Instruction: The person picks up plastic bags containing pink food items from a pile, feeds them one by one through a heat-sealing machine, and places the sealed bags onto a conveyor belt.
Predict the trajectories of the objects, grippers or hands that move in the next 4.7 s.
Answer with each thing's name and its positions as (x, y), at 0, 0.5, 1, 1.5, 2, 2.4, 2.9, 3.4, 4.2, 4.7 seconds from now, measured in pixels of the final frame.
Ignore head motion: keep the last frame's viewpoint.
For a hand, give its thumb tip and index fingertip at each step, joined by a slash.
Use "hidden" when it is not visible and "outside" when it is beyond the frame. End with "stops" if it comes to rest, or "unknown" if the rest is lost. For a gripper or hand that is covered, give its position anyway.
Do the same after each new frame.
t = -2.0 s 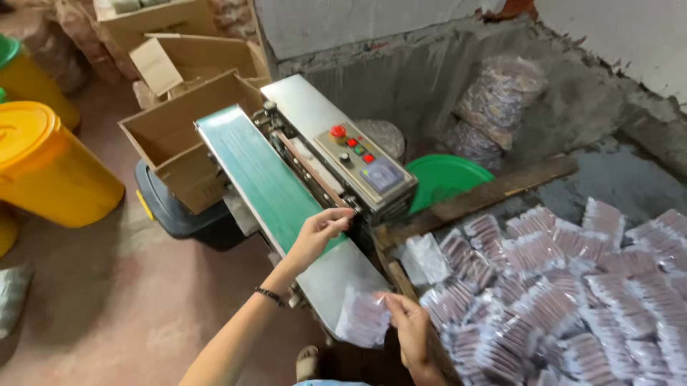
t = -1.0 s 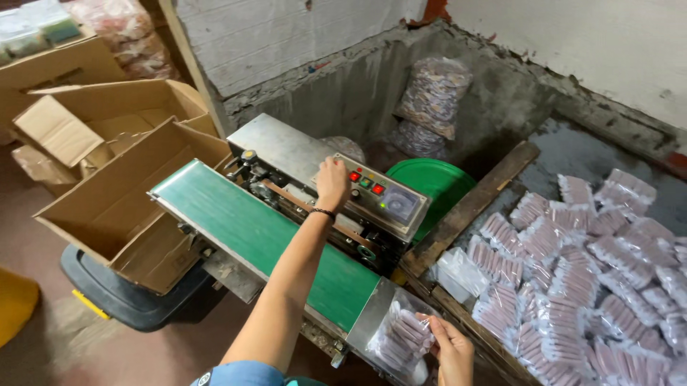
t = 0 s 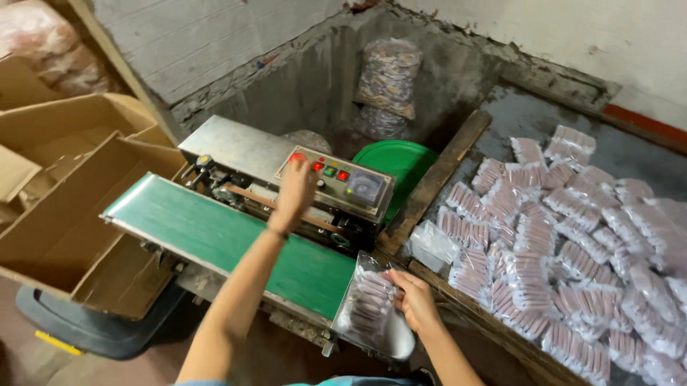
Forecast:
clear bag of pink sticks: (368, 303) (371, 291) (370, 290) (363, 278) (351, 268) (337, 263) (243, 238) stops
clear bag of pink sticks: (464, 229) (464, 229) (464, 229) (464, 229) (464, 229) (464, 229) (468, 225) (490, 244) (381, 286) (385, 277)
left hand: (321, 171)/(316, 162) (364, 254)/(366, 254) (360, 255)/(358, 257) (359, 249)/(356, 249) (341, 235)/(338, 239) (360, 222)/(354, 214) (433, 232)/(429, 224) (492, 225)/(486, 216) (375, 245)/(373, 240) (373, 242)/(374, 243)
right hand: (391, 274)/(383, 275) (387, 257)/(386, 259) (387, 260)/(388, 262) (388, 255)/(383, 261) (377, 243)/(376, 246) (465, 232)/(464, 204) (448, 207)/(446, 207) (495, 213)/(501, 207) (395, 252)/(392, 254) (394, 242)/(400, 245)

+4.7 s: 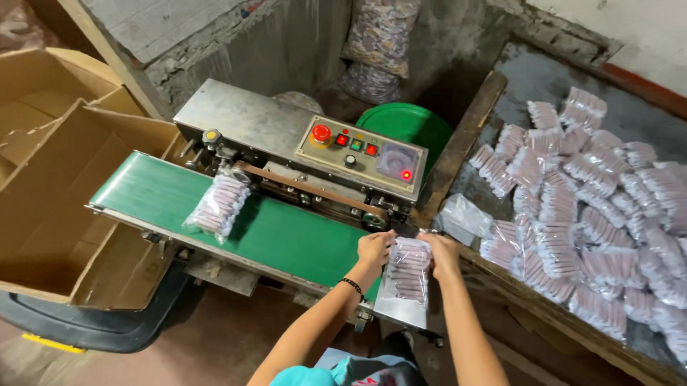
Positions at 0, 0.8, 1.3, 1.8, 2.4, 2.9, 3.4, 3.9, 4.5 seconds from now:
clear bag of pink sticks: (408, 269) (408, 258) (409, 258) (403, 252) (389, 248) (384, 248) (368, 238) (235, 185) (235, 185)
left hand: (394, 234)/(394, 233) (394, 235)/(392, 237) (393, 236)/(395, 233) (387, 235)/(386, 235) (368, 227)/(367, 226) (358, 230)/(357, 230) (337, 216)/(338, 216) (407, 228)/(408, 212) (433, 245)/(434, 228)
right hand: (417, 233)/(422, 234) (416, 228)/(419, 231) (418, 229)/(422, 233) (415, 228)/(419, 232) (402, 224)/(404, 229) (390, 223)/(393, 227) (417, 221)/(418, 223) (491, 222)/(514, 236) (518, 215)/(520, 212)

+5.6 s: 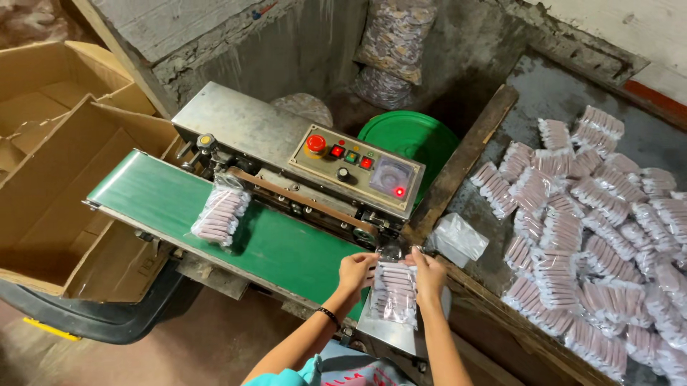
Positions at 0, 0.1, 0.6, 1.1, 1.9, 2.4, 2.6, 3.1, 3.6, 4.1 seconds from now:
clear bag of pink sticks: (393, 289) (389, 286) (377, 270) (363, 255) (353, 229) stops
clear bag of pink sticks: (556, 279) (556, 279) (556, 279) (556, 279) (562, 250) (409, 260) (388, 277) (377, 285) stops
left hand: (379, 257)/(378, 259) (376, 255)/(375, 255) (365, 245)/(365, 244) (348, 234)/(347, 234) (413, 242)/(410, 227) (412, 249)/(415, 248) (395, 255)/(400, 251) (374, 243)/(374, 243) (372, 246)/(370, 247) (369, 250)/(367, 252)
right hand: (412, 247)/(408, 254) (409, 247)/(404, 253) (398, 246)/(396, 248) (388, 237)/(388, 244) (541, 252)/(573, 240) (392, 272)/(426, 250) (408, 254)/(401, 268) (396, 245)/(393, 248) (397, 250)/(396, 248) (396, 254)/(398, 255)

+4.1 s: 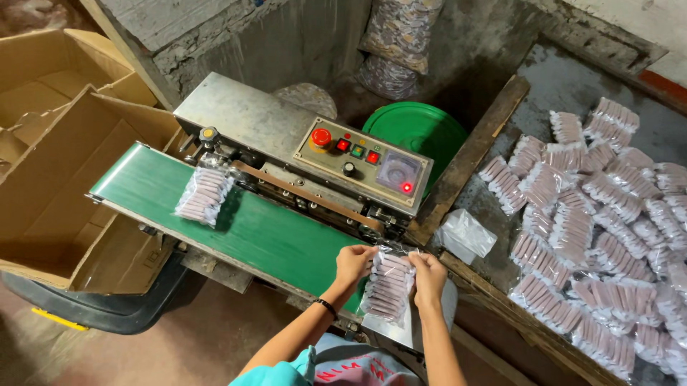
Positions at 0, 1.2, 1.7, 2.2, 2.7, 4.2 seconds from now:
clear bag of pink sticks: (388, 285) (366, 252) (165, 187) stops
clear bag of pink sticks: (545, 303) (545, 303) (557, 303) (464, 269) (404, 286) (383, 283)
left hand: (379, 248)/(377, 251) (329, 230)/(320, 213) (422, 275)/(431, 250) (477, 289)/(476, 271) (399, 257)/(406, 253) (375, 248)/(375, 253)
right hand: (407, 253)/(409, 254) (513, 283)/(564, 274) (535, 277)/(577, 282) (482, 259)/(473, 260) (418, 265)/(419, 260) (407, 252)/(402, 256)

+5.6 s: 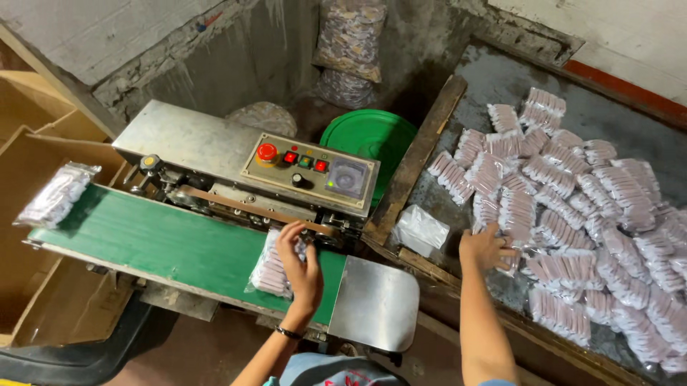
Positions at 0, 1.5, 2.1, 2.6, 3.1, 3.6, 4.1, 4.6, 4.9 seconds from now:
clear bag of pink sticks: (277, 264) (154, 238) (154, 238) (154, 238) (154, 238) (154, 238) (154, 238) hidden hidden
clear bag of pink sticks: (498, 253) (338, 296) (347, 290) (333, 271) (318, 252) (279, 245) stops
clear bag of pink sticks: (516, 214) (516, 214) (516, 214) (516, 214) (516, 214) (526, 195) (413, 266) (406, 273) (393, 291)
left hand: (312, 244)/(307, 226) (341, 268)/(339, 263) (342, 253)/(341, 260) (321, 245)/(321, 247) (298, 251)/(286, 237) (356, 257)/(348, 238) (389, 264)/(393, 254) (368, 289)/(381, 279) (387, 278)/(389, 274)
right hand: (471, 230)/(494, 227) (361, 262)/(360, 263) (365, 252)/(364, 255) (363, 238)/(362, 247) (485, 209)/(525, 188) (515, 206)/(547, 193) (410, 258)/(425, 250) (407, 265)/(416, 255) (370, 301)/(398, 285)

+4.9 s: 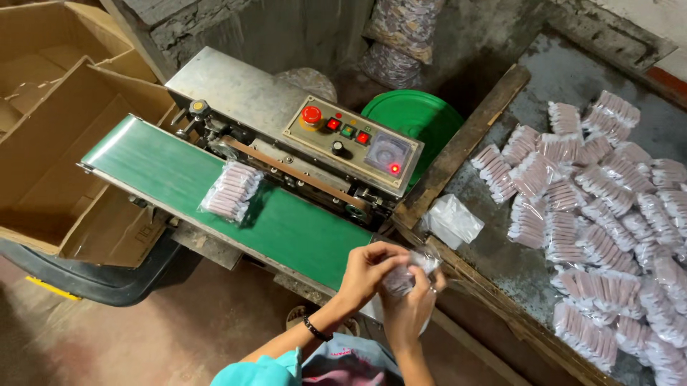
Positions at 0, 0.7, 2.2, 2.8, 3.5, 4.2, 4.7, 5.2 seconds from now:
clear bag of pink sticks: (408, 274) (367, 270) (338, 240) (349, 244) (317, 231) (283, 211) (259, 196) (234, 183)
left hand: (406, 259)/(408, 255) (361, 231)/(363, 231) (322, 212)/(317, 210) (335, 229)/(331, 222) (297, 216)/(295, 209) (267, 185)/(267, 186) (238, 169)/(242, 175) (212, 156)/(215, 160)
right hand: (383, 279)/(416, 268) (383, 245)/(385, 248) (544, 278)/(538, 274) (373, 222)/(374, 221) (373, 221)/(376, 222) (377, 224)/(382, 225) stops

